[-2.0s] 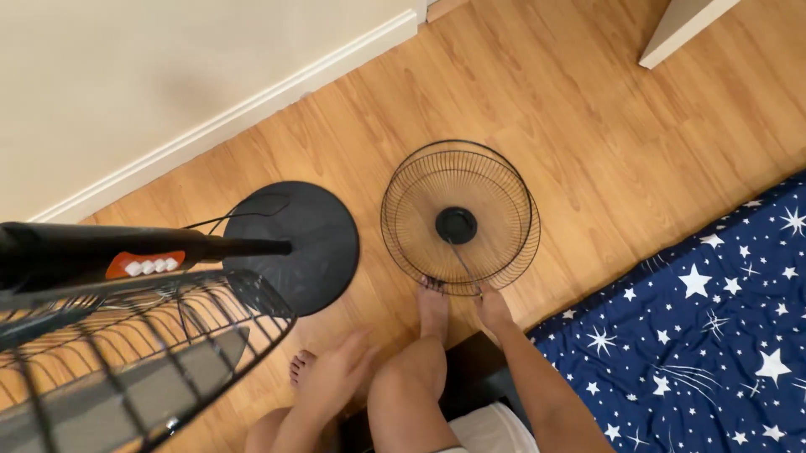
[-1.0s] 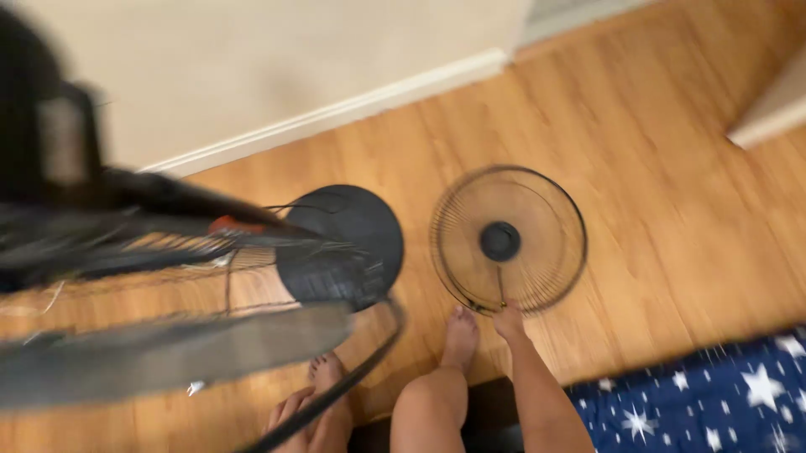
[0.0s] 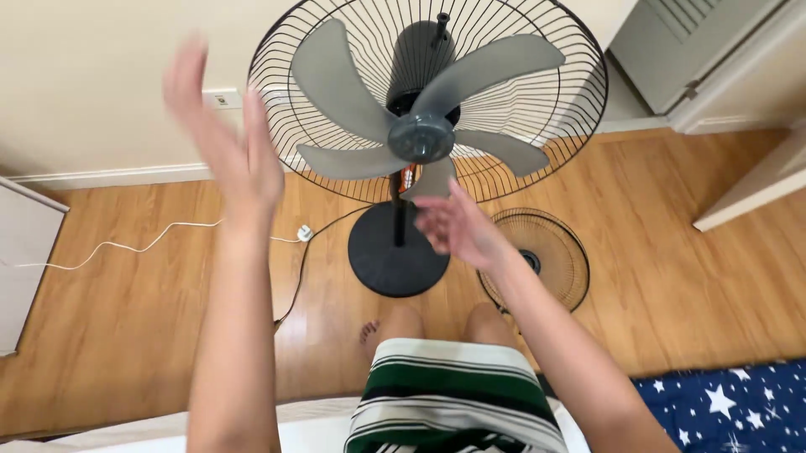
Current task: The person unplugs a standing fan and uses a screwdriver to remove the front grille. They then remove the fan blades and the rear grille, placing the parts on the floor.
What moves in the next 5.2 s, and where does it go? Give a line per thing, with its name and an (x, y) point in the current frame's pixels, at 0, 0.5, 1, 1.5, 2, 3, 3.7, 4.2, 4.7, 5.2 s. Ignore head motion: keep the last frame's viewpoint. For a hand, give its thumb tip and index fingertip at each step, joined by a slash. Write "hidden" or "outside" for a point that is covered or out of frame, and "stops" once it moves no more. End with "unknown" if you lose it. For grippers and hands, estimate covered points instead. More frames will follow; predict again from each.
black standing fan: (413, 126) (413, 126) (413, 126) (413, 126) (416, 117) (428, 104) (432, 95) (432, 101) (432, 67) (447, 94)
gray five-blade fan propeller: (422, 130) (412, 124) (418, 127) (428, 125) (423, 129) (449, 110) (462, 98) (462, 99) (486, 72) (486, 110)
dark round blade cap nut: (422, 143) (413, 141) (411, 143) (425, 141) (421, 149) hidden hidden hidden (504, 90) (513, 100)
left hand: (256, 91)/(203, 53) (331, 53)/(283, 21) (332, 117)/(275, 92) (357, 98)/(340, 79) (377, 93)/(353, 64) (440, 108)/(460, 42) (448, 92)/(460, 20) (471, 96)/(465, 55) (478, 89)/(466, 78) (334, 61)/(301, 32)
right hand: (457, 184)/(419, 206) (420, 133)/(389, 148) (415, 137)/(412, 168) (424, 139)/(426, 172) (410, 158)/(417, 172) (424, 127)/(426, 155) (434, 123)/(465, 146) (497, 108)/(476, 118) (497, 93)/(512, 80) (513, 109)/(528, 97)

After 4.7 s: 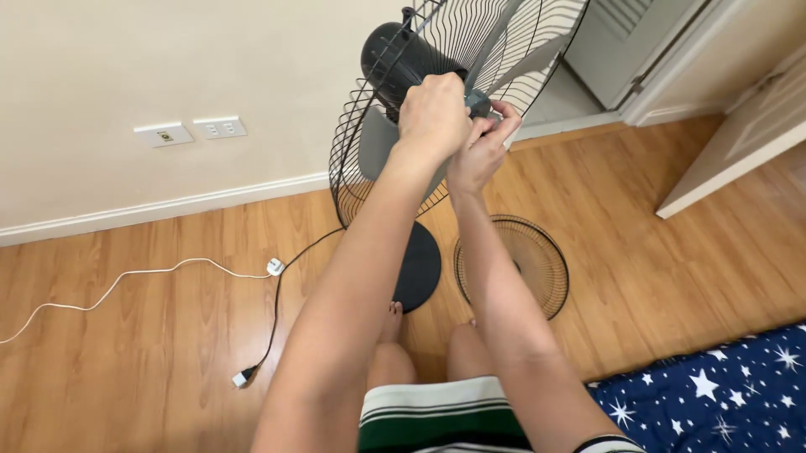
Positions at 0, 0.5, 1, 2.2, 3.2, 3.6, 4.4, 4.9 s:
black standing fan: (409, 94) (434, 109) (447, 109) (429, 121) (429, 115) (437, 137) (422, 124) (415, 125)
gray five-blade fan propeller: (469, 98) (472, 127) (503, 139) (493, 126) (501, 122) (521, 151) (476, 128) (468, 127)
dark round blade cap nut: (491, 116) (498, 132) hidden hidden hidden hidden hidden (492, 149)
left hand: (465, 116)/(453, 106) (327, 103)/(288, 76) (444, 53)/(431, 40) (495, 193)/(472, 161) (502, 134)/(494, 122) (479, 207)/(472, 183) (478, 158)/(438, 131) (466, 132)/(454, 141)
right hand: (482, 118)/(496, 105) (499, 132)/(512, 120) (530, 125)/(528, 125) (513, 146)/(502, 155) (512, 141)/(508, 146) (544, 176)/(541, 161) (505, 156)/(498, 155) (500, 368)/(501, 362)

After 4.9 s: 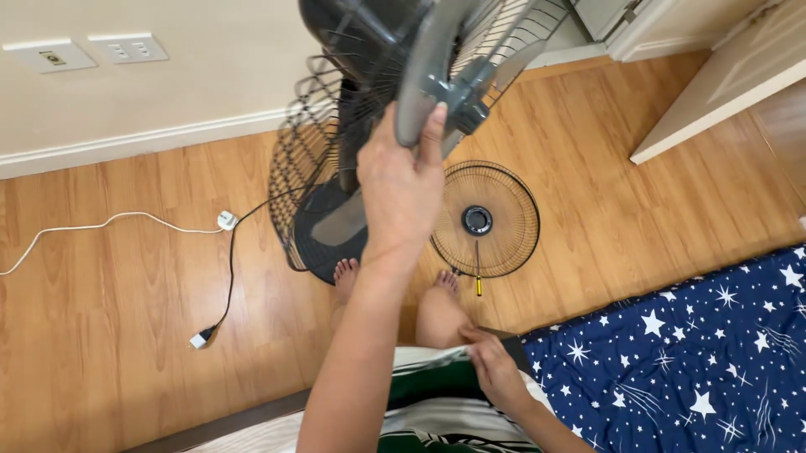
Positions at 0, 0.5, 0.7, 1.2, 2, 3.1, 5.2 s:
black standing fan: (365, 88) (403, 85) (406, 79) (405, 78) (387, 57) (381, 62) (410, 46)
gray five-blade fan propeller: (443, 94) (481, 86) (485, 88) (487, 80) (478, 74) (485, 69) (503, 72)
dark round blade cap nut: (471, 117) (471, 117) (471, 117) (477, 111) (487, 100) (494, 108) (547, 65)
left hand: (440, 105)/(423, 113) (472, 92)/(447, 106) (472, 89)/(447, 98) (494, 93)/(476, 87) (482, 92)/(463, 90) (483, 87)/(462, 92) (504, 84)/(489, 80)
right hand: (469, 354)/(470, 347) (489, 251)/(498, 250) (504, 174)/(533, 151) (478, 120)/(472, 157) (469, 112)/(483, 141) (462, 131)/(504, 144) (485, 174)/(468, 174)

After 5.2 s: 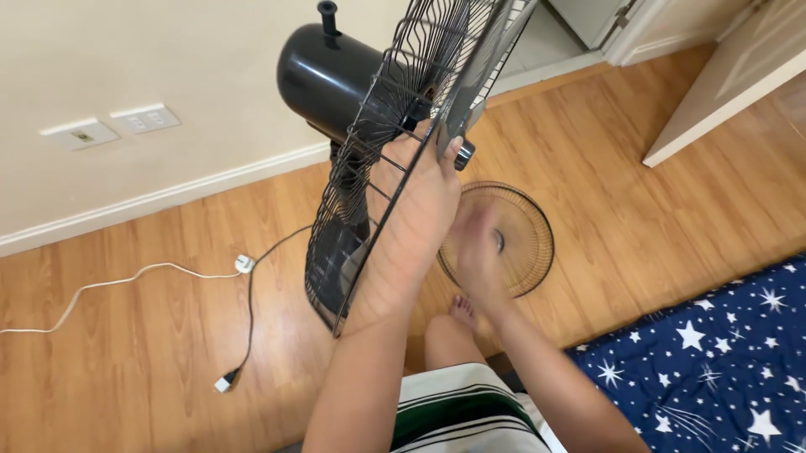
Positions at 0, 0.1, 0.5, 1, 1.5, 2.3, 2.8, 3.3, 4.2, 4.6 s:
black standing fan: (359, 113) (355, 104) (385, 141) (385, 205) (383, 205) (401, 211) (407, 196) (406, 179) (402, 156) (390, 192)
gray five-blade fan propeller: (453, 126) (448, 108) (472, 179) (460, 222) (468, 194) (476, 189) (488, 197) (497, 176) (511, 167) (497, 189)
left hand: (455, 138)/(442, 133) (452, 112)/(436, 114) (467, 200)/(450, 170) (443, 269)/(428, 239) (440, 237)/(441, 211) (454, 247)/(446, 193) (474, 242)/(450, 210) (481, 227)/(465, 190) (513, 183)/(479, 189) (493, 176)/(466, 179)
right hand: (467, 211)/(451, 211) (441, 364)/(437, 309) (522, 380)/(527, 390) (462, 282)/(447, 287) (454, 256)/(444, 267) (484, 330)/(485, 343) (500, 245)/(485, 249) (471, 233)/(455, 241) (484, 178)/(477, 180) (471, 165)/(454, 169)

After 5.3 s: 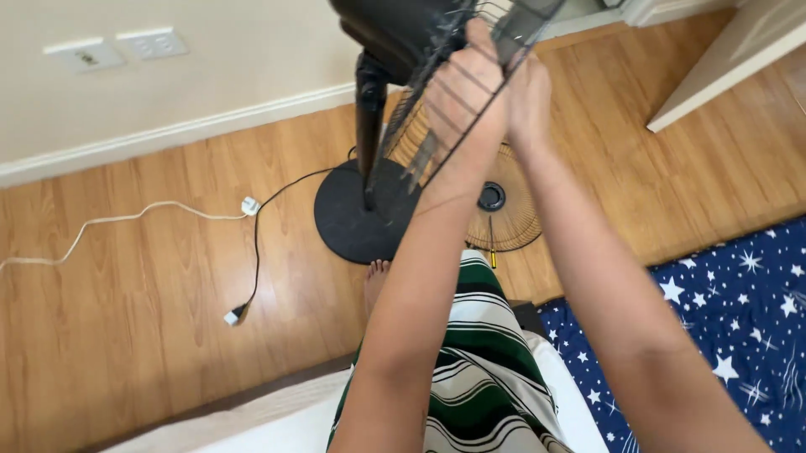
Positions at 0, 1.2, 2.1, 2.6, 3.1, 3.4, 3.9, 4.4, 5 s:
black standing fan: (397, 63) (427, 34) (415, 31) (406, 36) (401, 33) (399, 36) stops
gray five-blade fan propeller: (501, 53) (512, 40) (491, 42) stops
dark round blade cap nut: hidden (520, 65) (490, 70) (495, 71) (489, 71) (504, 66) (506, 71) (500, 70) (493, 72)
left hand: (483, 39)/(471, 43) (515, 46)/(483, 46) (500, 40)/(467, 32) stops
right hand: (517, 39)/(504, 51) (543, 73)/(523, 73) (509, 60)/(500, 64) (522, 62)/(494, 95) (527, 65)/(476, 105) (505, 69)/(499, 62) (514, 70)/(531, 55) (510, 68)/(512, 54) (514, 50)/(502, 82)

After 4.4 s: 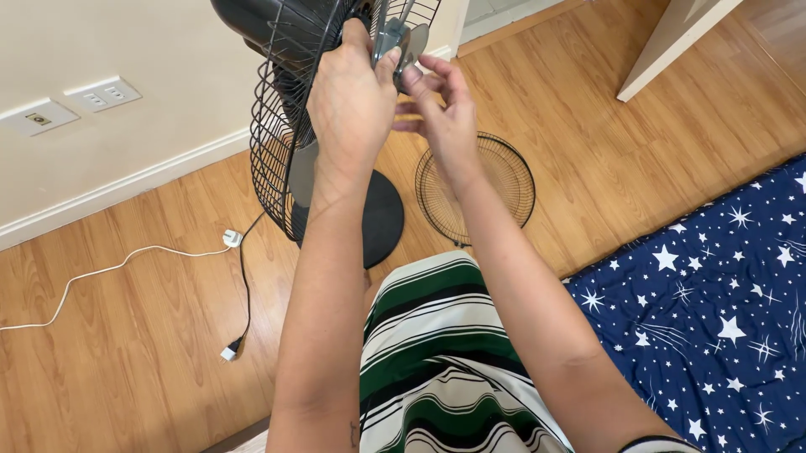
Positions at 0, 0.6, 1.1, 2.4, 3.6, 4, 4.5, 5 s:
black standing fan: (296, 65) (295, 67) (295, 66) (296, 61) (304, 64) (305, 62) (301, 65) (282, 81)
gray five-blade fan propeller: (390, 48) (389, 49) (392, 48) (395, 47) (406, 48) (410, 47) (398, 46) (366, 79)
dark round blade cap nut: (408, 78) (407, 81) (410, 80) (411, 82) (419, 118) (416, 120) (417, 114) (437, 102)
left hand: (393, 49)/(368, 50) (392, 52)/(367, 49) (393, 52)/(368, 53) (394, 53)/(371, 50) (412, 59)/(383, 48) (411, 60)/(382, 56) (404, 74)/(370, 57) (381, 134)/(342, 96)
right hand: (414, 76)/(419, 61) (420, 57)/(418, 89) (413, 76)/(408, 94) (425, 52)/(400, 102) (419, 79)/(418, 56) (419, 80)/(420, 61) (406, 92)/(420, 38) (423, 109)/(432, 42)

